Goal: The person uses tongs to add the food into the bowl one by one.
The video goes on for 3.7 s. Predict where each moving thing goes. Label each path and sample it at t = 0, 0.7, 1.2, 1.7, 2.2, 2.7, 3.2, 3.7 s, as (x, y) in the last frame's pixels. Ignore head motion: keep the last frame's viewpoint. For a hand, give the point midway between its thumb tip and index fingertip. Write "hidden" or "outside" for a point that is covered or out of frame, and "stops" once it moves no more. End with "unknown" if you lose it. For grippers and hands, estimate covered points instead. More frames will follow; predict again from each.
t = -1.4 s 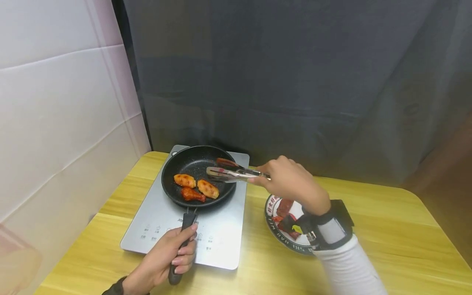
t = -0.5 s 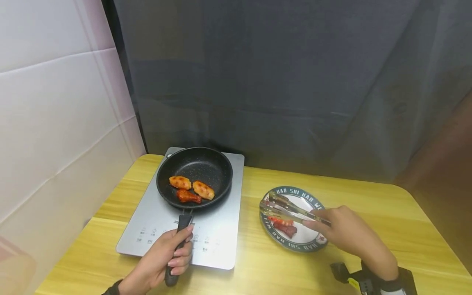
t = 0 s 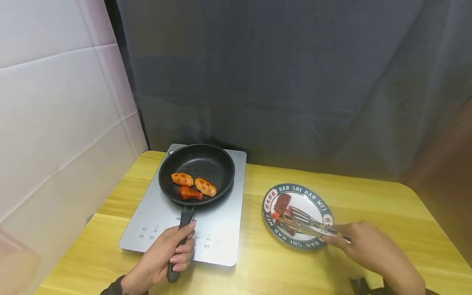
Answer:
metal tongs: (313, 227) (316, 232) (315, 232) (314, 229) (302, 213) (261, 193) (231, 171) hidden
small dark red drumstick: (288, 229) (288, 229) (287, 224) (285, 223) (272, 203) (232, 188) (205, 168) hidden
right hand: (330, 237) (335, 248) (337, 246) (336, 242) (325, 225) (288, 208) (254, 183) unknown

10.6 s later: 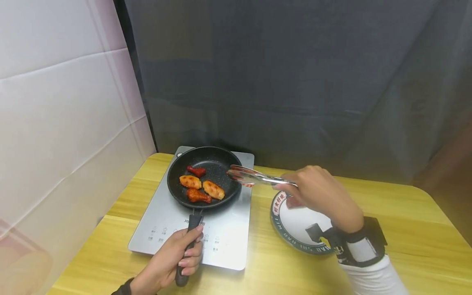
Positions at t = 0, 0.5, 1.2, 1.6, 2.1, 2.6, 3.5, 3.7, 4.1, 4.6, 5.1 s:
metal tongs: (261, 178) (236, 172) (229, 172) (230, 173) (230, 169) (248, 162) (304, 197) (309, 197) (323, 207) (325, 208) (327, 212)
red and white shrimp: (244, 180) (224, 178) (220, 180) stops
right hand: (287, 192) (261, 181) (250, 180) (249, 180) (252, 178) (270, 175) (318, 201) (324, 203) (337, 210) (340, 212) (344, 220)

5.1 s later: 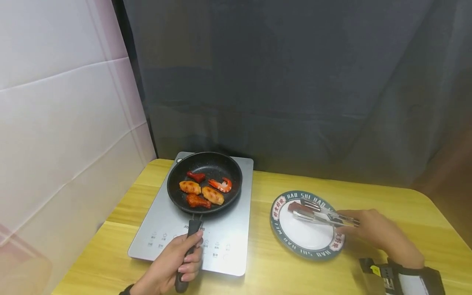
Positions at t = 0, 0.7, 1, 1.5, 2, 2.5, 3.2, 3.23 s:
metal tongs: (325, 216) (323, 216) (322, 216) (305, 201) (272, 177) (244, 168) (229, 168) (229, 168)
reddish-brown meat slab: (299, 207) (298, 208) (297, 208) (277, 193) (246, 172) (220, 164) (212, 167) (212, 167)
right hand: (342, 223) (340, 225) (338, 225) (323, 208) (291, 188) (259, 174) (244, 173) (244, 173)

